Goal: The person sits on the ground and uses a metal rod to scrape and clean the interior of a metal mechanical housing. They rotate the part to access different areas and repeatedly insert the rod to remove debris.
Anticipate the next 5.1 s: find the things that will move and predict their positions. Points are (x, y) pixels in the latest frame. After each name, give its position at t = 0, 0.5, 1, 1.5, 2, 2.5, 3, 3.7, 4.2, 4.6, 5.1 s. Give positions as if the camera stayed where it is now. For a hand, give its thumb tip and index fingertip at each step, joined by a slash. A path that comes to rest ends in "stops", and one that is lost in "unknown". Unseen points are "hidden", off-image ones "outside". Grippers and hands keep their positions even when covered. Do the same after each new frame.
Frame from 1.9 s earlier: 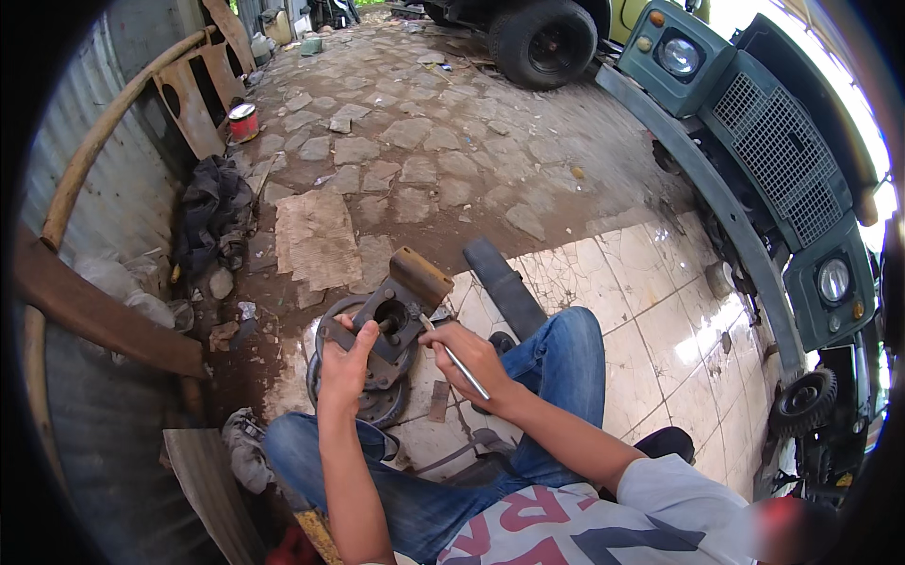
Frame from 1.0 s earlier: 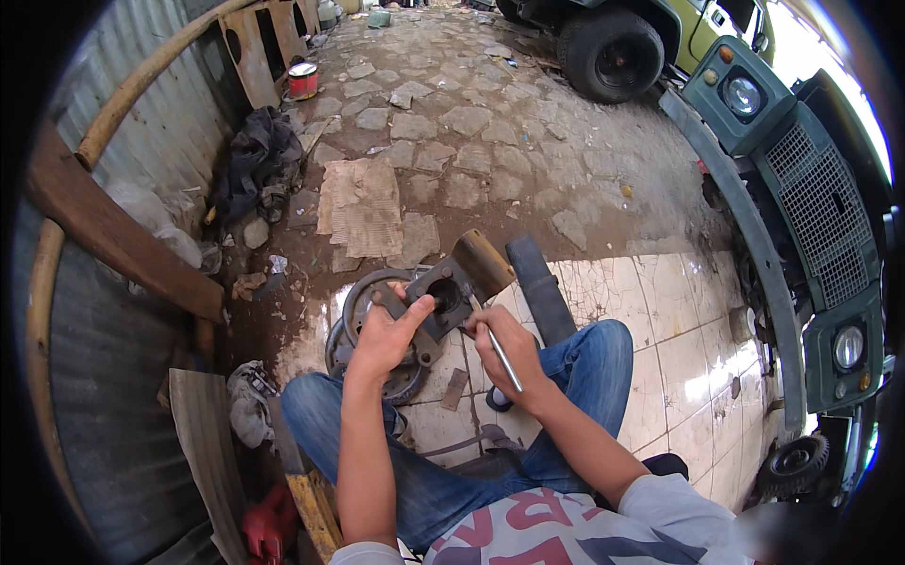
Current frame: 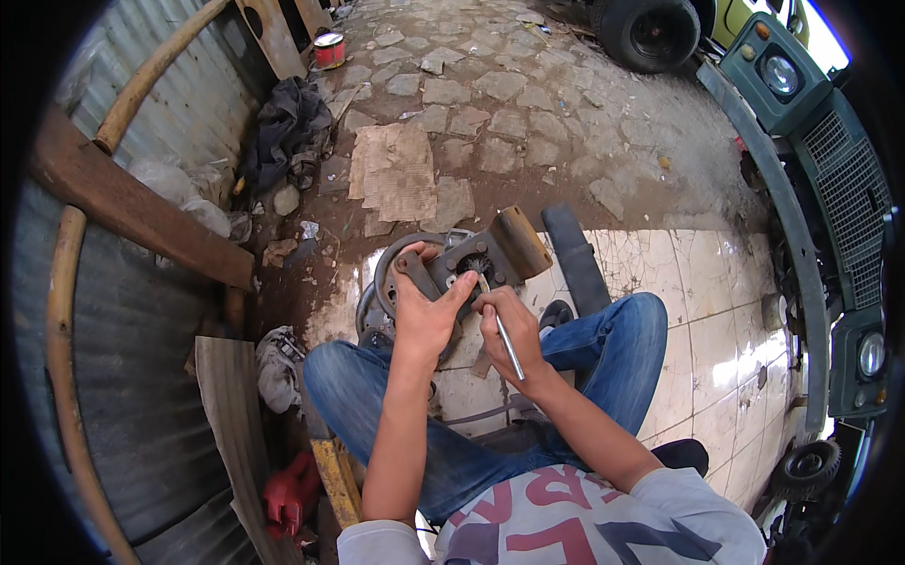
gray metal housing with rusty bracket: (474, 266) (458, 253) (452, 250) (446, 247) (449, 247) (439, 251) (442, 257) (442, 261) (464, 263) (463, 271) (448, 255)
silver metal rod tool: (502, 332) (530, 325) (523, 322) (513, 329) (489, 339) (474, 353) (465, 339) (484, 345) (518, 335) (498, 355) (494, 365)
left hand: (471, 276)/(427, 245) (446, 256)/(407, 235) (437, 251)/(398, 234) (430, 251)/(390, 236) (424, 248)/(390, 232) (414, 248)/(383, 228) (412, 257)/(389, 234) (420, 260)/(393, 239) (444, 261)/(415, 240) (439, 264)/(412, 243) (420, 252)/(393, 237)
right hand: (488, 308)/(482, 304) (508, 309)/(504, 306) (499, 307)/(498, 306) (491, 306)/(491, 301) (478, 315)/(475, 313) (463, 331)/(465, 323) (453, 328)/(454, 317) (477, 326)/(475, 321) (498, 314)/(501, 316) (481, 331)/(488, 332) (472, 345)/(481, 342)

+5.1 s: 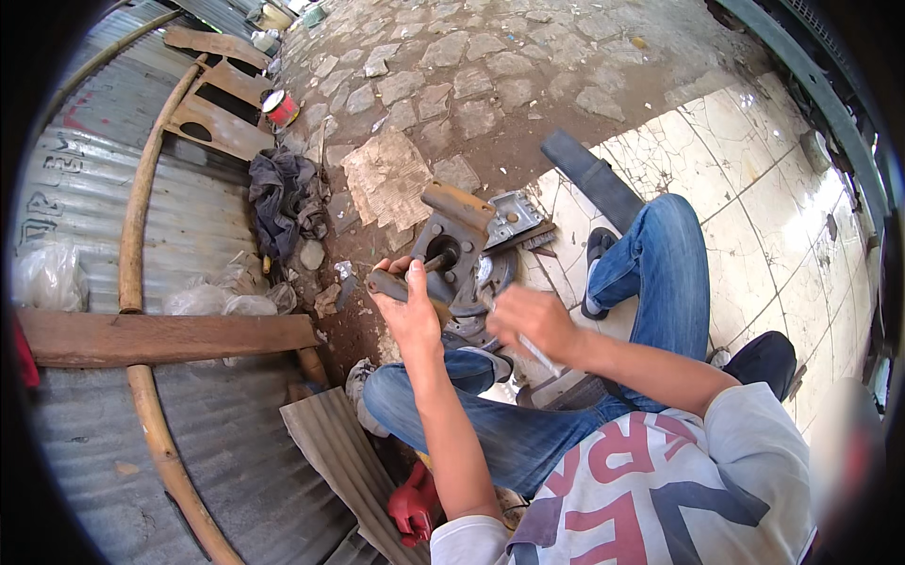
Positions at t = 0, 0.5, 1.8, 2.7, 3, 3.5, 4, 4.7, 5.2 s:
gray metal housing with rusty bracket: (441, 251) (444, 245) (434, 267) (441, 270) (446, 265) (446, 262) (444, 254) (424, 262) (437, 250)
silver metal rod tool: (522, 338) (517, 319) (521, 316) (520, 327) (529, 309) (515, 313) (504, 303) (500, 310) (483, 294)
left hand: (412, 263)/(386, 259) (415, 255)/(391, 257) (383, 291)/(387, 280) (406, 281)/(392, 275) (421, 271)/(399, 275) (415, 269)/(402, 274) (408, 262)/(397, 266) (390, 271)/(383, 277) (409, 259)/(397, 266)
right hand: (493, 327)/(501, 320) (491, 309)/(495, 304) (488, 312)/(501, 306) (488, 320)/(496, 315) (490, 313)/(500, 309) (485, 310)/(499, 305) (478, 287)/(487, 284) (467, 296)/(478, 292) (452, 278)/(469, 278)

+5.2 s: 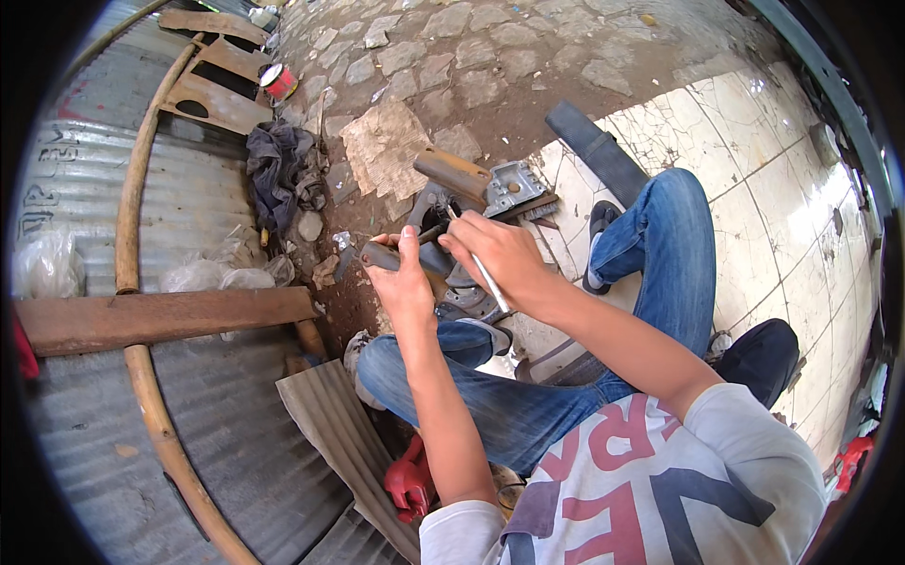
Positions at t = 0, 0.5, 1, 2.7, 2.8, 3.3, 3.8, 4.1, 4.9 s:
gray metal housing with rusty bracket: (433, 218) (437, 207) (459, 198) (465, 219) (466, 218) (463, 219) (453, 220) (458, 228) (454, 219)
silver metal rod tool: (479, 263) (483, 251) (496, 248) (554, 294) (514, 279) (506, 248) (497, 262) (479, 288) (485, 264)
left hand: (403, 227)/(391, 235) (409, 215)/(395, 223) (433, 206)/(415, 216) (395, 228)/(421, 227) (395, 231)/(420, 229) (406, 233)/(421, 227) (431, 232)/(410, 237) stops
right hand: (447, 245)/(465, 246) (448, 232)/(463, 233) (468, 218)/(480, 222) (523, 270)/(525, 274) (481, 257)/(485, 259) (474, 223)/(486, 230) (463, 238)/(475, 243) (450, 256)/(461, 259) (453, 246)/(460, 250)

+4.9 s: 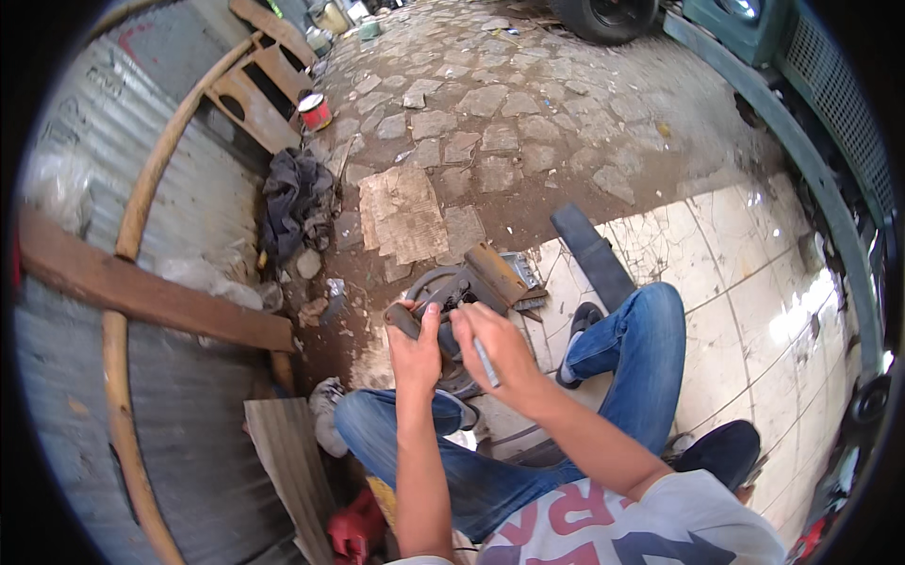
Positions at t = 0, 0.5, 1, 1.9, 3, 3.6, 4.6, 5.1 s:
gray metal housing with rusty bracket: (457, 301) (462, 303) (459, 300) (461, 308) (451, 313) (459, 300) (465, 283) (483, 290)
silver metal rod tool: (479, 347) (487, 360) (521, 367) (509, 381) (509, 362) (507, 372) (497, 307) (521, 321)
left hand: (430, 310)/(413, 306) (436, 302)/(418, 305) (434, 301)/(418, 304) (403, 315)/(414, 315) (422, 320)/(401, 316) (441, 301)/(409, 295) (459, 290)/(427, 286) (475, 296)/(442, 291)
right hand: (455, 326)/(459, 330) (467, 330)/(472, 334) (496, 343)/(499, 348) (484, 364)/(488, 365) (483, 342)/(486, 348) (481, 355)/(487, 356) (476, 283)/(480, 288) (501, 286)/(501, 301)

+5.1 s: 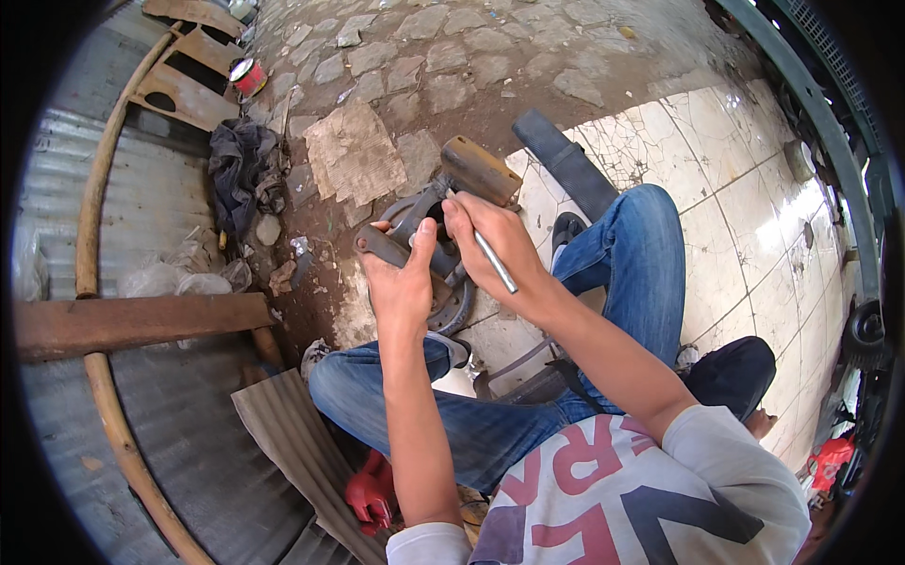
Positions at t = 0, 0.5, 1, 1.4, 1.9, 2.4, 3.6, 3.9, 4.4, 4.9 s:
gray metal housing with rusty bracket: (436, 215) (431, 216) (420, 219) (423, 218) (419, 218) (414, 210) (430, 225) (419, 219) (419, 212) (418, 208)
silver metal rod tool: (484, 244) (487, 257) (506, 279) (488, 261) (505, 272) (487, 264) (491, 271) (506, 282) (488, 250) (504, 266)
left hand: (425, 224)/(390, 226) (410, 225)/(378, 224) (392, 220)/(368, 225) (396, 220)/(369, 222) (386, 223)/(363, 221) (383, 218)/(360, 219) (403, 224)/(375, 221) (390, 220)/(365, 225) (395, 212)/(369, 217) (395, 208)/(366, 215)
right hand: (450, 207)/(456, 224) (457, 231)/(457, 234) (482, 262)/(480, 254) (468, 249)/(473, 232) (483, 260)/(485, 248) (464, 248)/(468, 233) (472, 258)/(474, 245) (485, 270)/(486, 255) (476, 249)/(473, 237) (479, 258)/(477, 247)

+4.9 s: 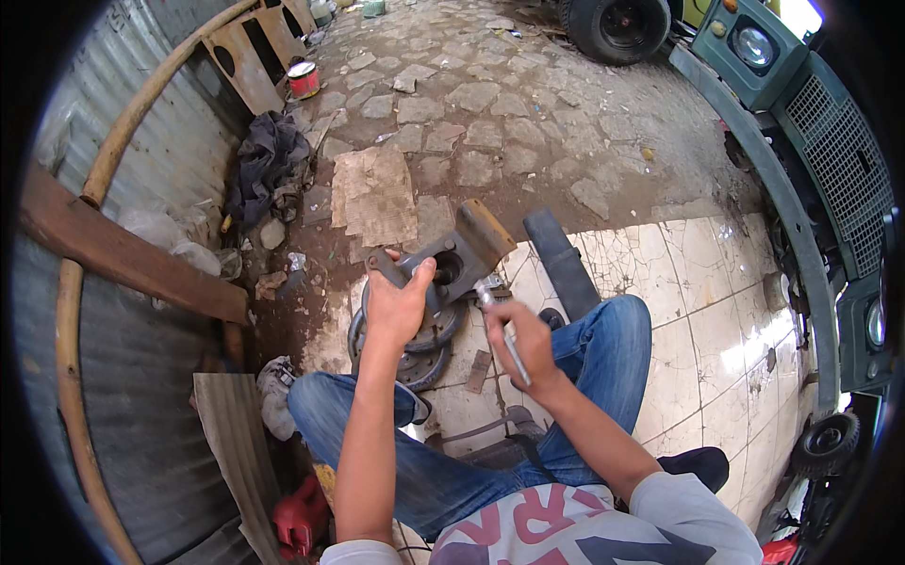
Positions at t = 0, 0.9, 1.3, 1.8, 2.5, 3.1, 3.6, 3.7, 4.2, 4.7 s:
gray metal housing with rusty bracket: (445, 267) (436, 264) (435, 269) (431, 266) (425, 268) (428, 271) (430, 264) (426, 267) (437, 275) (442, 271)
silver metal rod tool: (506, 336) (503, 334) (476, 346) (495, 320) (490, 329) (480, 354) (495, 385) (505, 363) (524, 360) (533, 367)
left hand: (429, 260)/(396, 258) (413, 258)/(386, 257) (414, 255)/(386, 257) (407, 257)/(384, 256) (400, 265)/(377, 267) (403, 265)/(381, 266) (407, 255)/(385, 258) (400, 267)/(377, 269) (414, 271)/(389, 271) (419, 265)/(393, 261)
right hand: (487, 324)/(488, 315) (478, 329)/(480, 322) (463, 339)/(466, 332) (478, 308)/(482, 300) (472, 318)/(477, 309) (465, 328)/(468, 318) (474, 379)/(475, 369) (485, 358)/(486, 343) (513, 345)/(504, 331) (519, 346)/(504, 336)

